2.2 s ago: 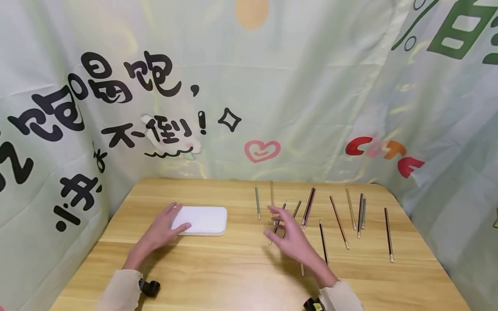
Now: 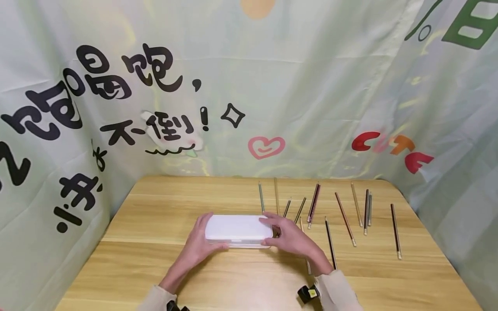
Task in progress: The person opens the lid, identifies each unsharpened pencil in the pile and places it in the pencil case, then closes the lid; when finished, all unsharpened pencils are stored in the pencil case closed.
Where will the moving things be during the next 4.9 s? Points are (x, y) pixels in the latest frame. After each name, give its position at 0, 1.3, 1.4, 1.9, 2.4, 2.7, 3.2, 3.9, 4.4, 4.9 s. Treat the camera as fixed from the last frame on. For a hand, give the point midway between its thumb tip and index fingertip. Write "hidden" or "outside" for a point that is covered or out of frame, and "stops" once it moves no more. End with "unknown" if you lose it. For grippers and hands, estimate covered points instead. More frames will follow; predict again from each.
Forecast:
white pencil case: (239, 232) (239, 221) stops
right hand: (264, 231) (273, 198) (274, 199) (274, 200) (275, 200) (286, 201) (324, 199) (390, 203) (401, 223) (401, 228)

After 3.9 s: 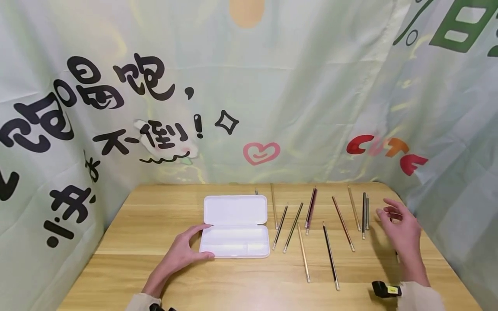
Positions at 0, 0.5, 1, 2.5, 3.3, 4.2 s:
dark unsharpened pencil: (394, 234) (394, 233) (393, 232) (332, 207) (275, 216) (234, 234)
right hand: (387, 206) (399, 225) (399, 230) (341, 213) (287, 220) (246, 234)

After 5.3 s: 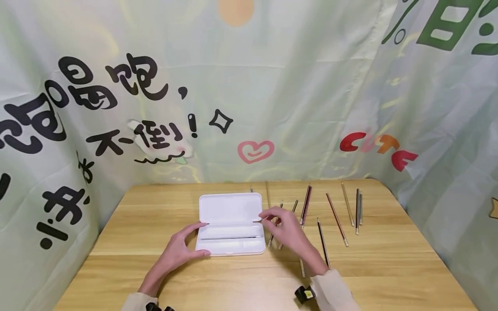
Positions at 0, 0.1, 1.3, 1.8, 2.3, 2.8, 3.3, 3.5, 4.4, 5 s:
black striped unsharpened pencil: (357, 211) (357, 211) (357, 211) (356, 209) (351, 207) (343, 202) (317, 199) (307, 201) (268, 208) (243, 215)
short gray-green pencil: (361, 209) (361, 209) (361, 209) (368, 211) (376, 217) stops
right hand: (265, 221) (273, 218) (359, 208) (362, 219) (365, 219) (357, 215) (334, 209) (328, 209) (290, 213) (266, 217)

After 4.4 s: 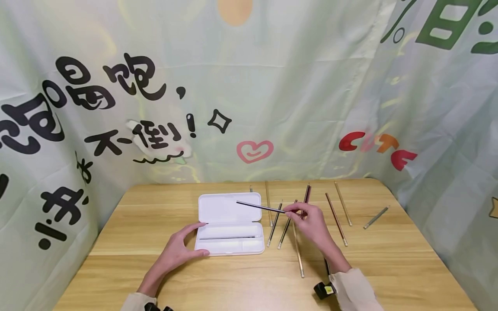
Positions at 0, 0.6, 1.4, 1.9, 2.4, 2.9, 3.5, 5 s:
black striped unsharpened pencil: (267, 208) (242, 215) (227, 232) (230, 236) stops
red striped unsharpened pencil: (336, 219) (336, 219) (336, 219) (336, 219) (336, 219) (336, 219) hidden (331, 210)
right hand: (289, 214) (265, 217) (247, 231) (247, 231) (260, 222) (288, 213) (329, 201) (340, 216)

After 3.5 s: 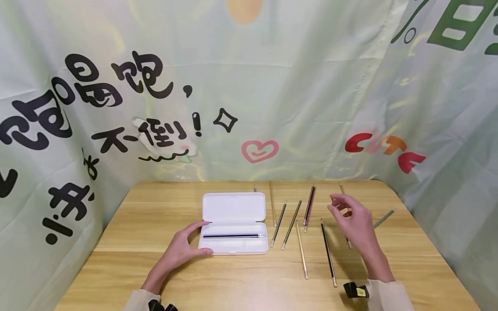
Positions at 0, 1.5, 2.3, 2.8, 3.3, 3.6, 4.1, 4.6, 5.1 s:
red striped unsharpened pencil: hidden (336, 211) (322, 204) (297, 211) (275, 217) (264, 217) (245, 221) (233, 227) (233, 232)
right hand: (335, 202) (345, 218) (336, 210) (312, 215) (294, 220) (283, 220) (265, 221) (251, 227) (250, 229)

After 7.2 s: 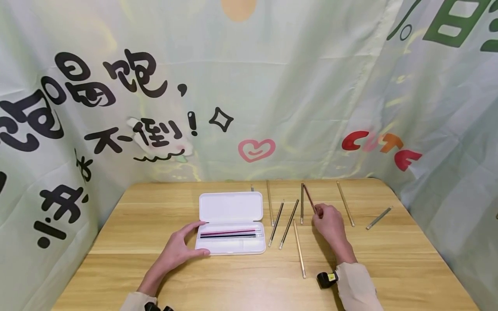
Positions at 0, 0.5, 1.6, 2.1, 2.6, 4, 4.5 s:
red striped unsharpened pencil: (313, 206) (313, 201) (279, 201) (250, 220) (235, 225) (231, 231) (231, 231)
long black sharpened pencil: (341, 248) (356, 244) stops
right hand: (320, 213) (322, 209) (293, 208) (270, 219) (252, 225) (280, 225) (297, 224)

